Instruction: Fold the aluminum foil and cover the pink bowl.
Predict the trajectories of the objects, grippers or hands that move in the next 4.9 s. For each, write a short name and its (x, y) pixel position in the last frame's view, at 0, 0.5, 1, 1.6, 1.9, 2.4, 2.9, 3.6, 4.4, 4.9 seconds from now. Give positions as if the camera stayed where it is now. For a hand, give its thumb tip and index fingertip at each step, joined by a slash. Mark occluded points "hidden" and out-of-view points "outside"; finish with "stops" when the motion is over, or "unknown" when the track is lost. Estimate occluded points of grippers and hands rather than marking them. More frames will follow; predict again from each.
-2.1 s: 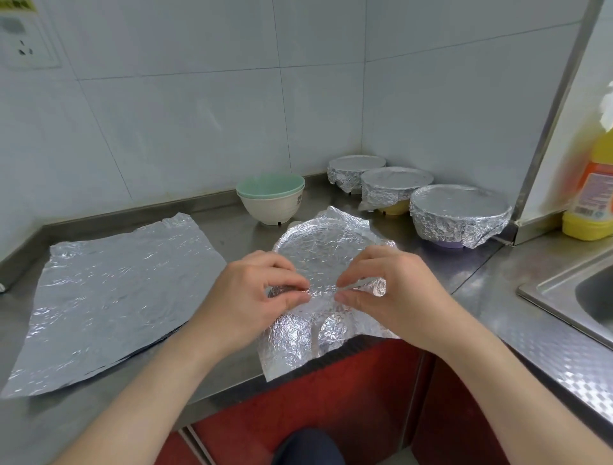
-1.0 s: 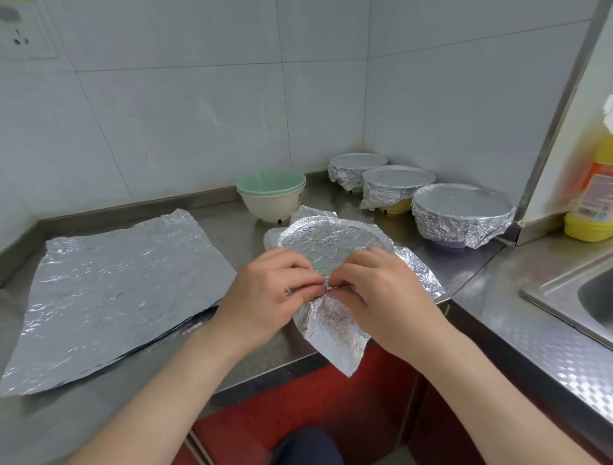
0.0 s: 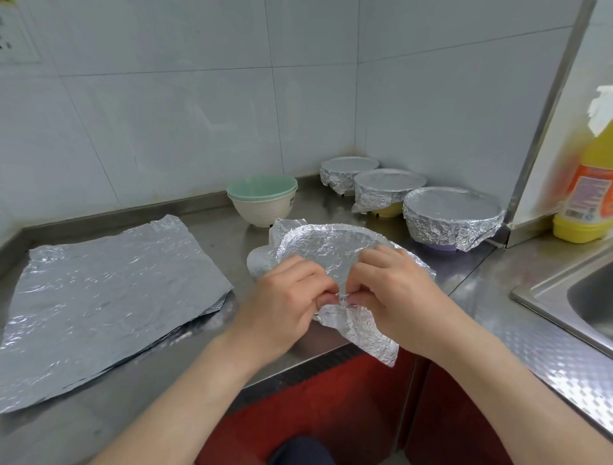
foil-covered pink bowl: (333, 266) (342, 267) (331, 269) (325, 264) (325, 261) (330, 260) (320, 265) (322, 251) (321, 245) (321, 261)
left hand: (337, 288)/(330, 289) (348, 297)/(342, 295) (329, 300)/(326, 297) (314, 296)/(310, 288) (294, 289)/(294, 284) (342, 295)/(338, 286) (270, 276)/(285, 275) (358, 280)/(355, 282) (365, 272)/(364, 279) (310, 276)/(314, 267)
right hand: (349, 297)/(353, 298) (375, 295)/(372, 291) (371, 292)/(364, 286) (355, 288)/(345, 283) (339, 289)/(330, 286) (366, 276)/(354, 267) (360, 264)/(354, 243) (368, 285)/(371, 262) (379, 266)/(378, 250) (348, 274)/(344, 258)

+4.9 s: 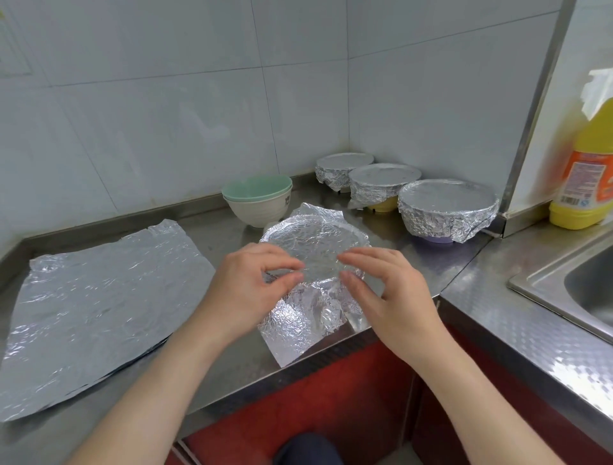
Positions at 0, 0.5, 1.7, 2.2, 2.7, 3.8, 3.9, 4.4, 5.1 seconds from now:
foil-covered pink bowl: (314, 259) (310, 251) (315, 238) (317, 256) (313, 256) (326, 267) (323, 270) (321, 270) (321, 260)
left hand: (303, 274)/(307, 265) (326, 284)/(321, 285) (356, 267)/(361, 264) (308, 215)/(309, 218) (303, 230)/(292, 252) (297, 235)/(308, 238) (282, 230)/(299, 230) (274, 239)/(302, 234) (344, 297)/(347, 287)
right hand: (341, 270)/(337, 255) (332, 285)/(328, 284) (365, 266)/(348, 255) (372, 223)/(378, 225) (363, 234)/(372, 223) (345, 222)/(340, 240) (348, 226)/(348, 243) (348, 230)/(346, 247) (352, 317)/(349, 270)

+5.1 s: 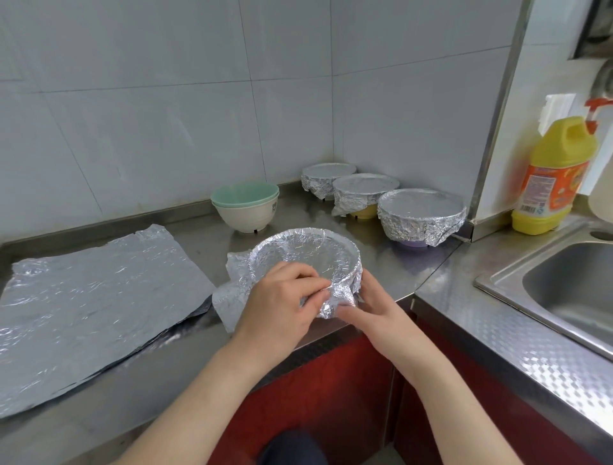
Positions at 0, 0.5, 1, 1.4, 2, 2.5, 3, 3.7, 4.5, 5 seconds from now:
foil-covered pink bowl: (306, 259) (309, 256) (307, 252) (309, 267) (309, 266) (310, 269) (307, 249) (307, 265) (314, 270) (313, 266)
left hand: (327, 293)/(330, 284) (335, 287)/(338, 281) (338, 281)/(335, 289) (294, 231)/(292, 224) (296, 244)/(275, 235) (316, 288)/(323, 279) (354, 272)/(347, 277) (273, 229)/(277, 219) (302, 234)/(296, 233) (290, 241)/(277, 256)
right hand: (335, 311)/(332, 268) (342, 295)/(333, 264) (344, 258)/(355, 265) (368, 237)/(373, 240) (346, 241)/(353, 240) (342, 284)/(337, 250) (364, 265)/(358, 248) (346, 224)/(344, 233) (336, 232)/(325, 246) (345, 223)/(336, 235)

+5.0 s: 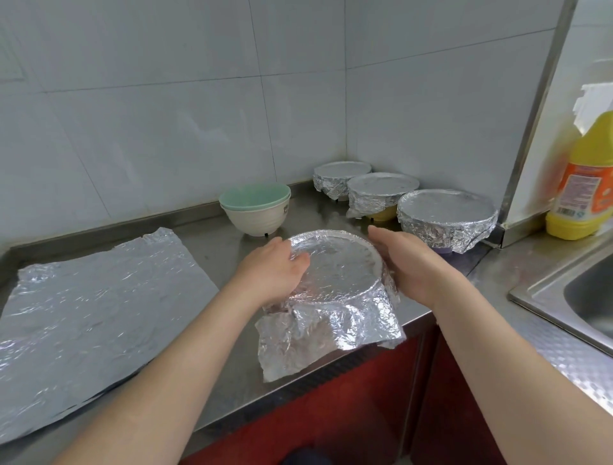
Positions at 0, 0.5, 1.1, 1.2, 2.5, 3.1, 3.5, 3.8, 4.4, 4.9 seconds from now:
foil-covered pink bowl: (329, 278) (325, 259) (320, 256) (322, 255) (318, 257) (318, 273) (307, 283) (303, 283) (304, 287) (301, 289)
left hand: (305, 250)/(291, 267) (368, 293)/(373, 284) (365, 285)/(373, 284) (367, 286)/(375, 282) (366, 279)/(358, 281) (286, 240)/(279, 228) (262, 260)/(257, 246) (270, 246)/(276, 236) (257, 258)/(258, 238) (249, 265)/(266, 245)
right hand: (364, 230)/(354, 243) (371, 295)/(362, 269) (372, 284)/(361, 286) (382, 271)/(382, 256) (361, 288)/(359, 265) (367, 256)/(376, 254) (360, 254)/(359, 271) (347, 240)/(343, 255) (339, 230)/(338, 244) (330, 243)/(334, 259)

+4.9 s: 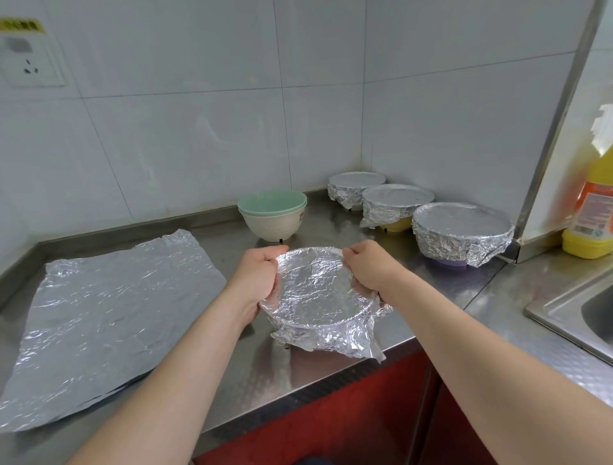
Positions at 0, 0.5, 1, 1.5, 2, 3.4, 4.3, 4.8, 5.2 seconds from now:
foil-covered pink bowl: (317, 294) (314, 298) (312, 299) (310, 285) (311, 283) (313, 288) (327, 295) stops
left hand: (268, 269)/(284, 250) (315, 248)/(314, 252) (305, 244)/(309, 239) (367, 323)/(374, 312) (363, 311)/(369, 302) (269, 258)/(273, 246) (272, 280)/(265, 262) (289, 259)/(300, 259) (279, 260)/(291, 258)
right hand: (347, 251)/(351, 266) (340, 248)/(326, 254) (367, 254)/(355, 244) (368, 302)/(349, 282) (373, 282)/(350, 298) (366, 274)/(343, 277) (398, 256)/(387, 258) (382, 265)/(371, 261) (384, 268)/(373, 261)

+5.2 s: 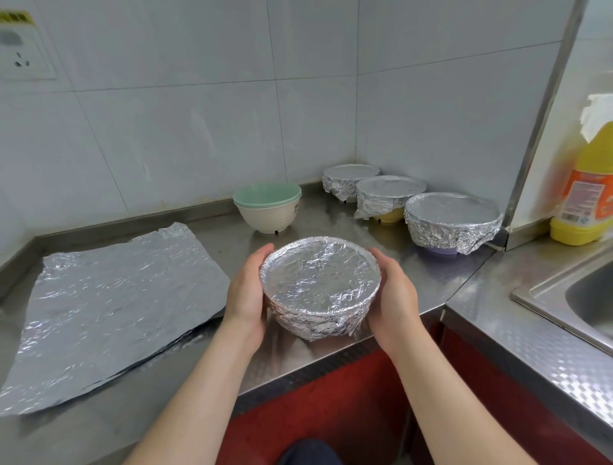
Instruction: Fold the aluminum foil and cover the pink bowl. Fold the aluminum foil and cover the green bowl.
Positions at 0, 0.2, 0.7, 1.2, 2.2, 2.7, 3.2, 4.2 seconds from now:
foil-covered pink bowl: (321, 285) (324, 284) (319, 282) (321, 280) (350, 237) (333, 215) (304, 195) (290, 182)
green bowl: (267, 195) (267, 195) (267, 195) (267, 195) (267, 195) (261, 189) (230, 192) (237, 172)
cream bowl: (269, 218) (269, 218) (269, 218) (269, 218) (269, 218) (276, 213) (242, 221) (249, 214)
left hand: (273, 249)/(285, 246) (272, 252)/(280, 250) (258, 257)/(273, 252) (268, 264)/(272, 245) (307, 218)/(301, 214) (266, 208)/(262, 211) (245, 208)/(235, 217) (246, 191)/(241, 202)
right hand: (375, 255)/(365, 249) (377, 252)/(356, 252) (389, 242)/(366, 245) (368, 249)/(353, 253) (384, 237)/(377, 239) (358, 218)/(353, 216) (314, 201)/(313, 197) (290, 194)/(285, 201)

